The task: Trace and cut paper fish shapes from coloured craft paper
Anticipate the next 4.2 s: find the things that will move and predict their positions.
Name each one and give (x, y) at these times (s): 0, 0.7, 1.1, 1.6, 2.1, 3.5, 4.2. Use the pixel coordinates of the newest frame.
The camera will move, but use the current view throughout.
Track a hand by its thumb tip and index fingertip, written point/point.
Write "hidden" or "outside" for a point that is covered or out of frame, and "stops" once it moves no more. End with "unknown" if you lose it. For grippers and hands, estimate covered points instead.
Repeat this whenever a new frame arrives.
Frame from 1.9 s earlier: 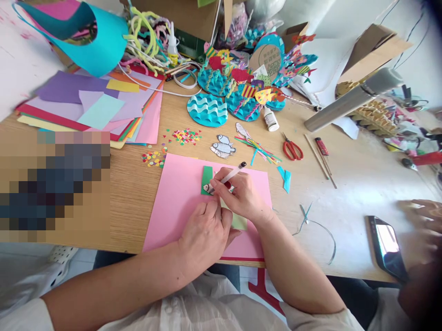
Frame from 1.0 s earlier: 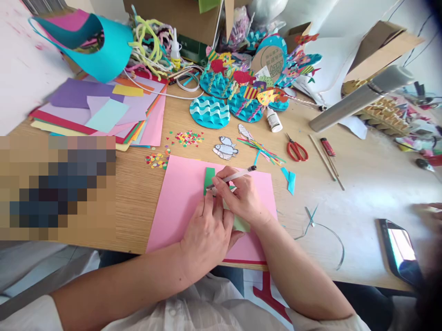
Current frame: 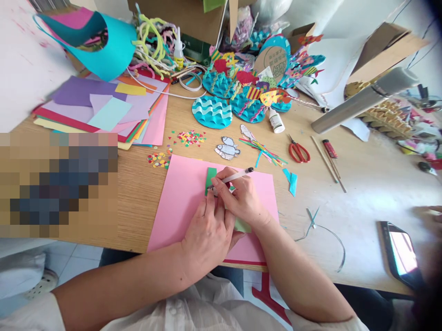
white pen with black tip: (232, 177) (232, 179) (231, 178) (276, 179) (276, 173) (252, 187) (286, 193)
dark green L-shaped paper: (211, 180) (211, 180) (211, 180) (211, 180) (211, 180) (222, 191) (233, 190)
slim white fish template: (214, 190) (214, 190) (214, 190) (214, 190) (214, 190) (227, 194) (235, 191)
left hand: (239, 228)/(226, 201) (239, 227)/(227, 200) (238, 227)/(227, 200) (240, 229)/(223, 211) (237, 227)/(224, 209) (229, 218)/(222, 209) (214, 198)/(207, 187)
right hand: (215, 180)/(217, 190) (215, 181)/(217, 190) (215, 181)/(216, 191) (252, 168)/(242, 166) (256, 160)/(247, 158) (242, 188)/(240, 182) (256, 191)/(258, 175)

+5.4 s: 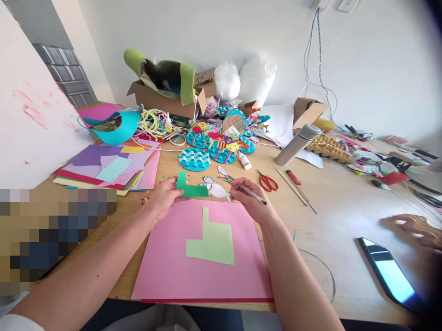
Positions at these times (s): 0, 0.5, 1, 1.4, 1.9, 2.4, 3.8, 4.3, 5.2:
white pen with black tip: (252, 194) (237, 209) (249, 199) (263, 179) (254, 171) (245, 171) hidden (244, 180) (250, 195)
slim white fish template: (218, 191) (211, 219) (216, 198) (237, 173) (238, 168) stops
striped white fish template: (224, 172) (224, 172) (224, 172) (224, 172) (224, 172) (224, 172) (224, 172) (224, 172) (230, 181)
left hand: (189, 192)/(188, 179) (184, 187)/(182, 176) (184, 188)/(182, 176) (185, 189)/(184, 177) (187, 192)/(188, 179) (189, 192)/(190, 177) (186, 184)/(184, 177) stops
right hand: (230, 191)/(231, 186) (228, 214)/(223, 212) (231, 198)/(232, 194) (249, 178)/(251, 175) (248, 171)/(246, 168) (239, 168)/(236, 168) (237, 174)/(235, 172) (235, 179)/(235, 175) (248, 196)/(243, 194)

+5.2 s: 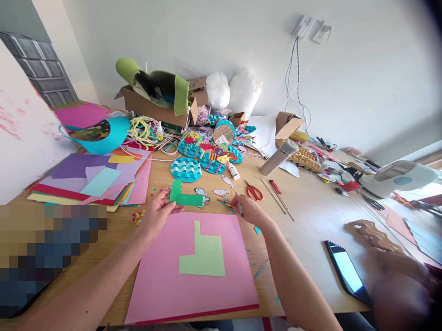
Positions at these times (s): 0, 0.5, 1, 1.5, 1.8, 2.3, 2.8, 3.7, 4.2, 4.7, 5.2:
white pen with black tip: (239, 206) (230, 190) (229, 192) (227, 193) (223, 189) (221, 183) (227, 214) (232, 180) (233, 196) (228, 216) (225, 224)
dark green L-shaped paper: (185, 198) (186, 198) (188, 201) (188, 201) (187, 200) (187, 199) (186, 198) (214, 180) (213, 184) stops
striped white fish template: (220, 192) (218, 187) (215, 185) (215, 185) (215, 185) (213, 184) (209, 222) (209, 230) stops
left hand: (180, 201)/(177, 191) (181, 202)/(178, 192) (183, 202)/(180, 192) (183, 202)/(181, 192) (182, 202)/(180, 193) (182, 202)/(180, 191) (181, 201)/(179, 192) (184, 201)/(181, 189) (185, 202)/(182, 191) (188, 217)/(195, 204) (189, 222)/(200, 209)
right hand: (237, 207)/(233, 205) (227, 193)/(222, 189) (225, 187)/(221, 184) (226, 195)/(221, 192) (221, 189)/(218, 186) (215, 187)/(215, 181) (215, 219)/(216, 215) (224, 183)/(225, 181) (224, 190)/(224, 189) (218, 221)/(217, 213) (218, 231)/(215, 226)

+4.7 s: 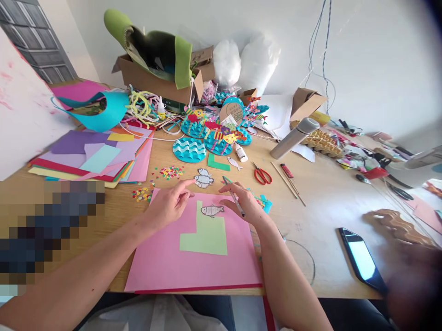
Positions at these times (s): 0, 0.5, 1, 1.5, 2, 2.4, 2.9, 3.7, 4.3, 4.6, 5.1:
white pen with black tip: (233, 196) (229, 204) (228, 206) (230, 207) (228, 215) (249, 194) (242, 198) (228, 214) (226, 205) stops
striped white fish template: (212, 211) (211, 211) (211, 212) (212, 210) (210, 223) (215, 225) (206, 214) (201, 209) stops
light green paper piece: (207, 234) (207, 234) (207, 234) (207, 234) (207, 234) (207, 234) (208, 226) (207, 222) stops
large pink paper sheet: (197, 236) (197, 236) (197, 236) (197, 236) (197, 236) (197, 236) (194, 227) (194, 223) stops
left hand: (189, 194)/(197, 182) (190, 200)/(202, 188) (189, 201)/(201, 190) (190, 201)/(201, 190) (191, 200)/(201, 191) (204, 225)/(209, 228) (202, 243)/(202, 230) (204, 243)/(202, 226) stops
right hand: (222, 201)/(221, 193) (221, 211)/(218, 206) (222, 211)/(220, 209) (225, 211)/(222, 208) (222, 221)/(220, 221) (237, 190)/(231, 187) (227, 192)/(221, 193) (216, 213)/(210, 214) (215, 209)/(212, 206) stops

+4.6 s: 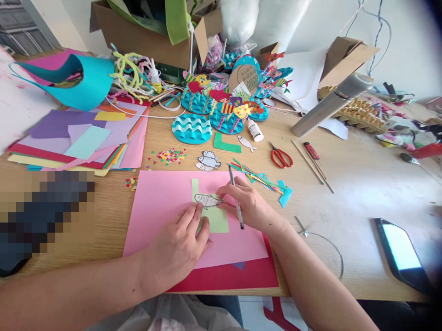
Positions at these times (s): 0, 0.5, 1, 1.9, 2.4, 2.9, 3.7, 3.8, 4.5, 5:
white pen with black tip: (236, 196) (236, 196) (238, 196) (247, 193) (243, 199) (242, 198) (242, 192) (253, 186) (222, 179) (215, 182)
left hand: (208, 238)/(206, 219) (208, 237)/(206, 219) (207, 237)/(206, 220) (208, 238)/(206, 220) (211, 238)/(211, 212) (213, 235)/(209, 209) (212, 235)/(209, 209) (211, 235)/(209, 209) (211, 235)/(210, 213) (211, 234)/(208, 214)
right hand: (222, 203)/(217, 198) (223, 202)/(217, 196) (225, 203)/(217, 195) (240, 195)/(225, 193) (240, 202)/(222, 201) (234, 201)/(223, 202) (227, 195)/(220, 184) (250, 177)/(234, 167) (210, 176)/(208, 188) (204, 182)/(206, 195)

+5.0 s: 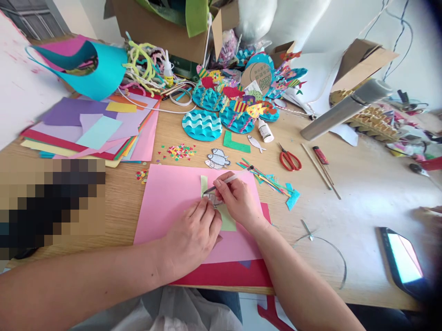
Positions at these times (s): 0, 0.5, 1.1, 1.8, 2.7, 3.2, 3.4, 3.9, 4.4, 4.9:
white pen with black tip: (227, 180) (226, 180) (227, 180) (233, 178) (238, 176) (239, 175) (240, 175) stops
left hand: (219, 231)/(216, 212) (219, 232)/(216, 213) (218, 232)/(216, 212) (224, 228)/(219, 205) (222, 224)/(221, 201) stops
right hand: (216, 179)/(217, 192) (215, 179)/(216, 191) (217, 180)/(218, 192) (221, 178)/(223, 191) (226, 177)/(227, 186) (225, 181)/(226, 186) (226, 180)/(228, 185) (230, 179)/(231, 183) stops

